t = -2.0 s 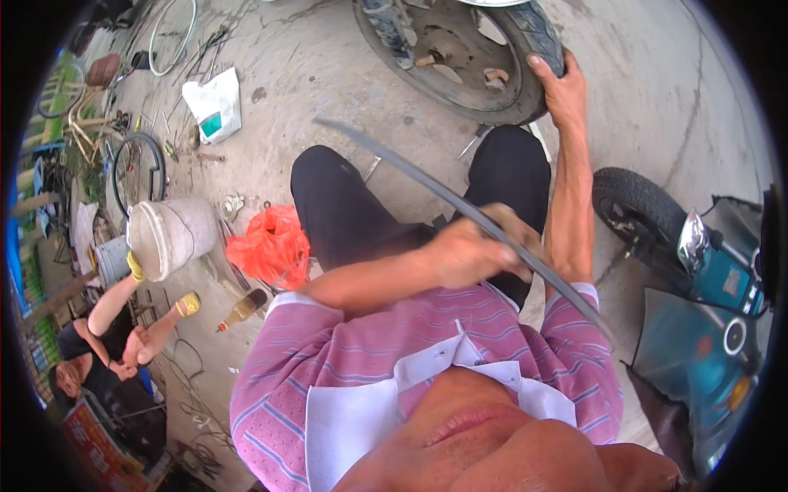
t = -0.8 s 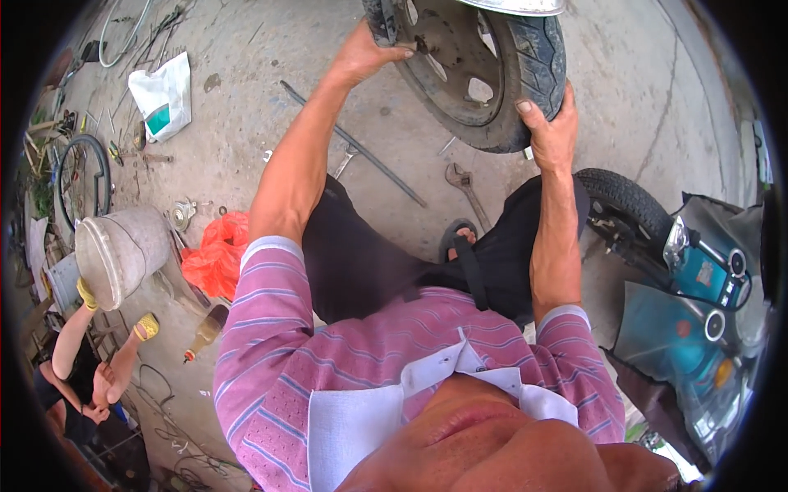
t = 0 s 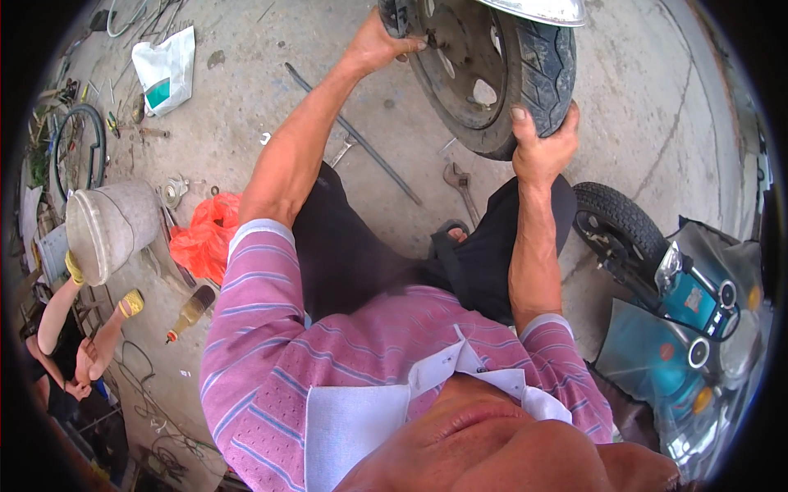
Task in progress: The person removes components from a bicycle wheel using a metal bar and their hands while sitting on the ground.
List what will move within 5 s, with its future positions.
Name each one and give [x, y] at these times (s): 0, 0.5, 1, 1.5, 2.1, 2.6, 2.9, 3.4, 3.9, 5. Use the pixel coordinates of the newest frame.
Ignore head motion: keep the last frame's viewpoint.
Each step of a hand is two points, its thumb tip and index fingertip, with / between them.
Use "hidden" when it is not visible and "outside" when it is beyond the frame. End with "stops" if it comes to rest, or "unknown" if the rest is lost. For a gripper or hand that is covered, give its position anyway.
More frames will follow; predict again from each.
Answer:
long dark metal pry bar: [353, 133] [353, 133] [353, 133] [353, 133] [353, 133] [353, 133] [353, 133] [343, 131] [303, 92] [324, 89]
scooter wheel with black tire: [474, 57] [473, 54] [478, 52] [485, 57] stops
small metal axle spacer: [422, 42] [422, 42] [422, 42] [422, 42] [422, 42] [413, 45] [414, 45] [399, 44] [378, 42] hidden
left hand: [424, 42]/[417, 15] [421, 31]/[416, 1] outside outside outside [348, 30]/[346, 38] [358, 111]/[343, 128] [333, 116]/[330, 123] [275, 61]/[280, 81] [289, 63]/[306, 86]
right hand: [507, 106]/[552, 90] [529, 103]/[558, 88] [524, 113]/[562, 87] [546, 107]/[568, 86] [399, 90]/[406, 78] [418, 42]/[416, 45] [419, 42]/[415, 45] [408, 36]/[407, 42] [379, 41]/[372, 51] [367, 48]/[358, 51]

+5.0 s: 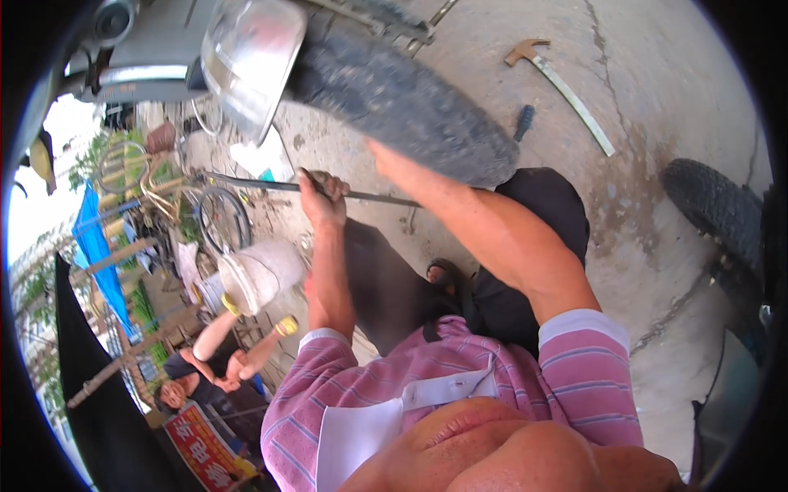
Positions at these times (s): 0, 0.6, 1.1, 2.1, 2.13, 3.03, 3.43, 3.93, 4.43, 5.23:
long dark metal pry bar: [318, 191] [198, 268] [258, 239] [275, 286] [269, 290] [160, 275] [162, 280] [164, 285] [169, 255] [215, 232]
left hand: [299, 173]/[320, 182] [129, 318]/[145, 298] [256, 212]/[269, 203] [286, 230]/[315, 191] [277, 238]/[311, 196] [225, 186]/[231, 168] [140, 170]/[157, 148] [157, 250]/[169, 226] [122, 324]/[139, 292] [140, 321]/[155, 308]
right hand: [357, 123]/[357, 125] [370, 105]/[375, 106] [372, 105]/[377, 108] [372, 106]/[375, 108] [372, 106]/[375, 108] [380, 100]/[381, 100] [374, 103]/[378, 103] [376, 102]/[378, 102] [379, 101]/[381, 103] [380, 102]/[382, 108]

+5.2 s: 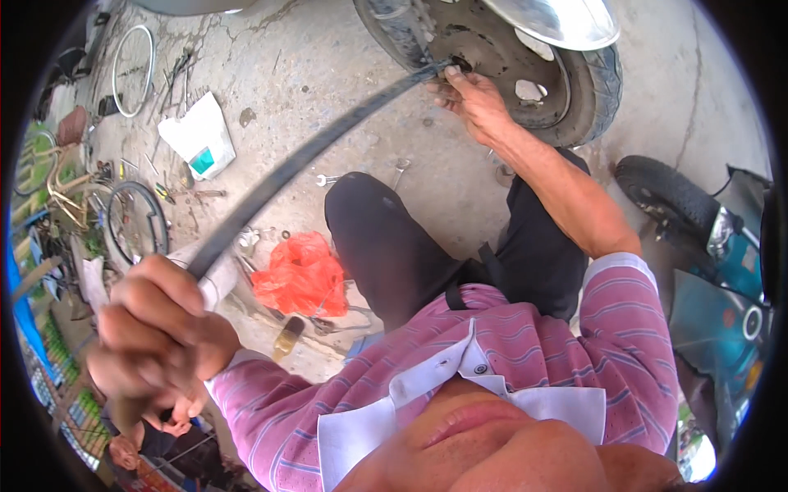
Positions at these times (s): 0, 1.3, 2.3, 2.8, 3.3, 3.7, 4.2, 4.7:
long dark metal pry bar: [281, 176] [482, 39] [233, 140] [626, 142] hidden [688, 84] [527, 107] [478, 71]
scooter wheel with black tire: [492, 59] [492, 59] [492, 59] [492, 59] [492, 59] [492, 59] [492, 59] [509, 54]
small metal axle spacer: [449, 74] [443, 70] [462, 78] [494, 88] [490, 88] [485, 79] hidden hidden
right hand: [447, 70]/[440, 76] [440, 69]/[434, 75] [461, 74]/[450, 81] [490, 90]/[495, 89] [488, 93]/[495, 82] [485, 75]/[474, 79] [649, 87]/[638, 68] [584, 47]/[550, 43]

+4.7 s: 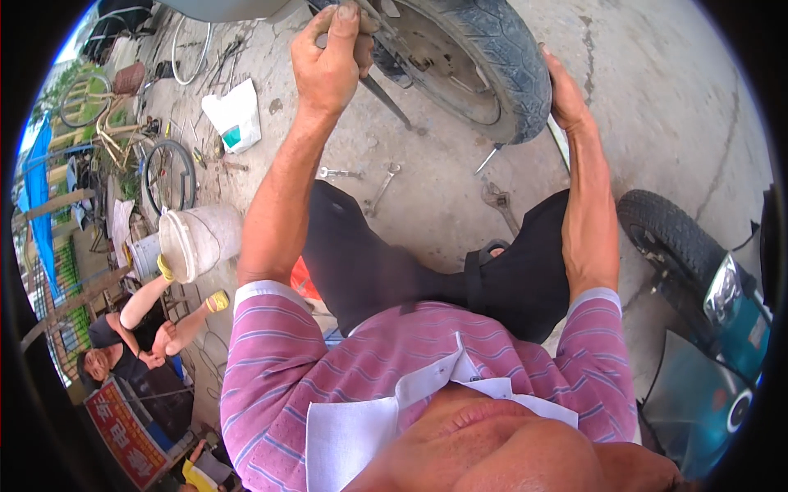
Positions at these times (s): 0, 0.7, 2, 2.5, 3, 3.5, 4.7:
long dark metal pry bar: [357, 71] [317, 98] [374, 66] [382, 54] [385, 55] [381, 55] [371, 60]
scooter wheel with black tire: [458, 59] [456, 65] [444, 64] [431, 63] [454, 62] [458, 68] [458, 68]
left hand: [344, 6]/[368, 27] [310, 70]/[315, 75] [396, 68]/[399, 57] [400, 68]/[405, 57] [402, 69]/[408, 57] [400, 68]/[405, 52] [395, 69]/[401, 58]
right hand: [544, 48]/[513, 49] [516, 50]/[482, 55] [542, 42]/[512, 35] [526, 14]/[488, 10] [541, 23]/[523, 22] [424, 191]/[418, 196] [420, 86]/[419, 87]

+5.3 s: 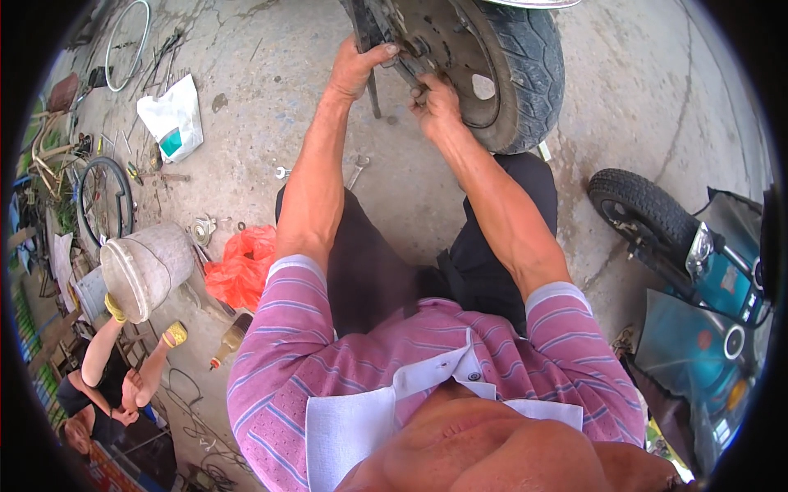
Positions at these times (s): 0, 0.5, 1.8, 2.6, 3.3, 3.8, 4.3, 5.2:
long dark metal pry bar: [363, 39] [355, 42] outside outside outside outside outside outside
scooter wheel with black tire: [465, 57] [465, 57] [465, 57] [460, 48] [459, 34] [455, 36] [455, 43] [465, 40]
small metal axle spacer: [420, 90] [412, 76] hidden hidden hidden hidden hidden [430, 79]
left hand: [392, 48]/[394, 37] [386, 49]/[385, 38] outside outside unknown
right hand: [422, 75]/[424, 75] [413, 59]/[413, 57] [436, 72]/[438, 77] [445, 79]/[450, 90] [467, 52]/[473, 64] [449, 44]/[455, 65] [446, 54]/[459, 62] [425, 84]/[428, 76]

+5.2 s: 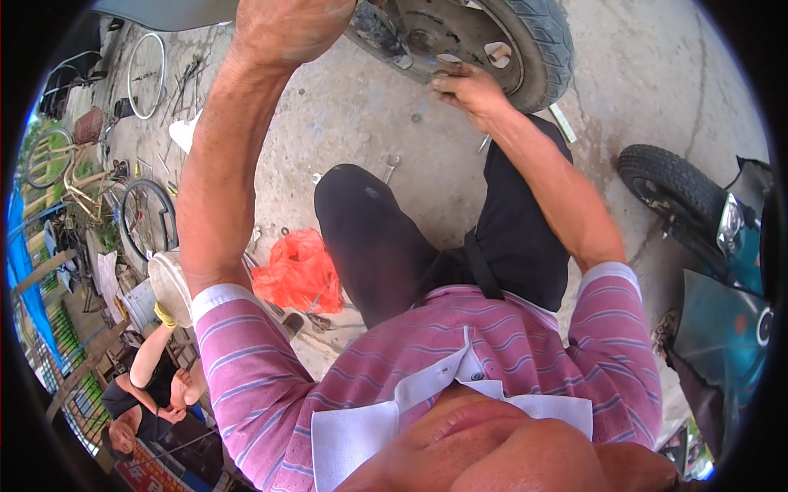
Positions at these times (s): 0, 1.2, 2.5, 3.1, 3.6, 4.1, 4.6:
long dark metal pry bar: [392, 15] outside hidden outside outside [395, 13] [409, 16]
small metal axle spacer: [441, 76] [450, 70] [423, 69] [409, 72] [408, 72] [412, 74] [422, 71]
left hand: outside outside outside outside outside/[378, 0] outside outside
right hand: [436, 83]/[439, 74] [445, 57]/[442, 59] [414, 51]/[413, 58] [411, 54]/[398, 57] [411, 53]/[399, 56] [415, 65]/[407, 66] [421, 61]/[418, 63]

